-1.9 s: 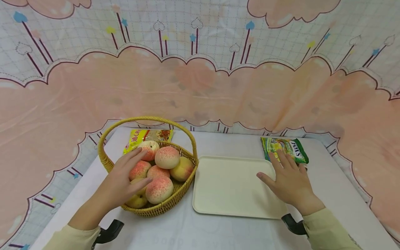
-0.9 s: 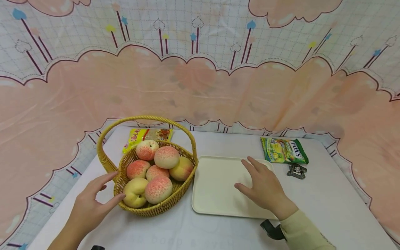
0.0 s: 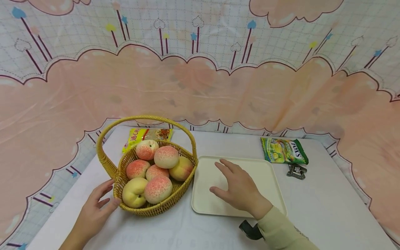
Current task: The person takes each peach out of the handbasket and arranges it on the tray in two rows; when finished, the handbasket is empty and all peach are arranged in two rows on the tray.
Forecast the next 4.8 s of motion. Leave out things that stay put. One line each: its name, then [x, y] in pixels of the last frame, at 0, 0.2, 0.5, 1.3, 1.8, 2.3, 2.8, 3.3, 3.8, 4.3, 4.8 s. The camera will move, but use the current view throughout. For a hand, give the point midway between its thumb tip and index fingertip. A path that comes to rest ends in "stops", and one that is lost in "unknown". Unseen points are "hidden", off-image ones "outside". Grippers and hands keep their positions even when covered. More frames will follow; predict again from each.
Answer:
pink and cream peach: [158, 190] [158, 190] [158, 190] [158, 190] [158, 190] [158, 190] [159, 190] [164, 183] [174, 179] [185, 175] [200, 172]
left hand: [115, 187] [118, 187] [121, 189] [122, 189] [123, 189] [123, 189] [123, 189] [123, 189] [124, 186] stops
right hand: [209, 176] [200, 177] [187, 181] [178, 183] [164, 185] [157, 187] [155, 186] [160, 182] [170, 177] [181, 174] [195, 170]

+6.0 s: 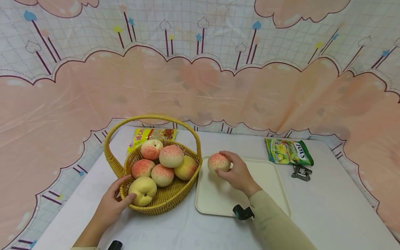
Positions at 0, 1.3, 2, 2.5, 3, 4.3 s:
pink and cream peach: [219, 164] [210, 160] stops
right hand: [213, 162] [204, 158] [208, 157] [209, 157] [211, 156] [184, 170]

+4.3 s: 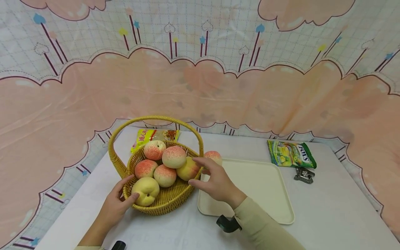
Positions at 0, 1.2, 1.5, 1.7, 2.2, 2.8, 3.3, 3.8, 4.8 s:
pink and cream peach: [174, 157] [174, 157] [174, 157] [174, 157] [172, 159] [178, 169] [198, 175] [219, 163] [239, 161]
right hand: [186, 170] [171, 156] [170, 154] [170, 154] [168, 155] [175, 166] [195, 173] [217, 163] [237, 159]

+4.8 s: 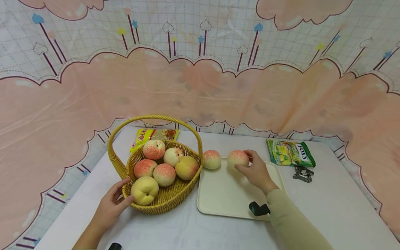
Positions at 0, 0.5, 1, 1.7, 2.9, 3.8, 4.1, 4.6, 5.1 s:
right hand: [236, 158] [231, 159] [230, 159] [229, 159] [232, 158] [204, 168] [187, 171] [177, 170] [167, 169]

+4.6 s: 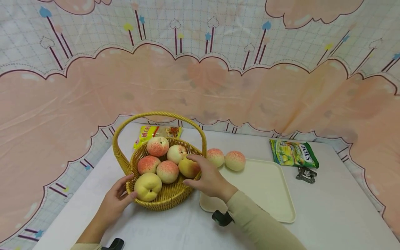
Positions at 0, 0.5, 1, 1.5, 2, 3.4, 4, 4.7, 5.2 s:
pink and cream peach: [168, 172] [168, 172] [168, 172] [167, 172] [167, 172] [167, 170] [172, 168] [191, 171] [220, 169]
right hand: [181, 168] [171, 166] [165, 166] [162, 167] [161, 167] [162, 167] [169, 166] [189, 172] [219, 170]

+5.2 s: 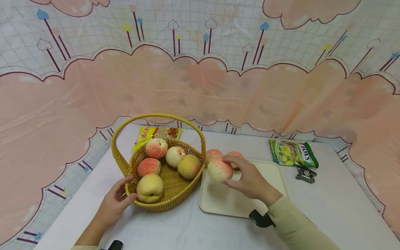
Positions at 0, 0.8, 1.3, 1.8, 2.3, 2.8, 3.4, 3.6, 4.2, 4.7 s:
pink and cream peach: [219, 170] [255, 165] [257, 165] [255, 164] stops
right hand: [218, 171] [252, 164] [253, 162] [251, 160] [249, 159] [249, 158] [249, 155] [242, 155] [215, 162] [193, 167]

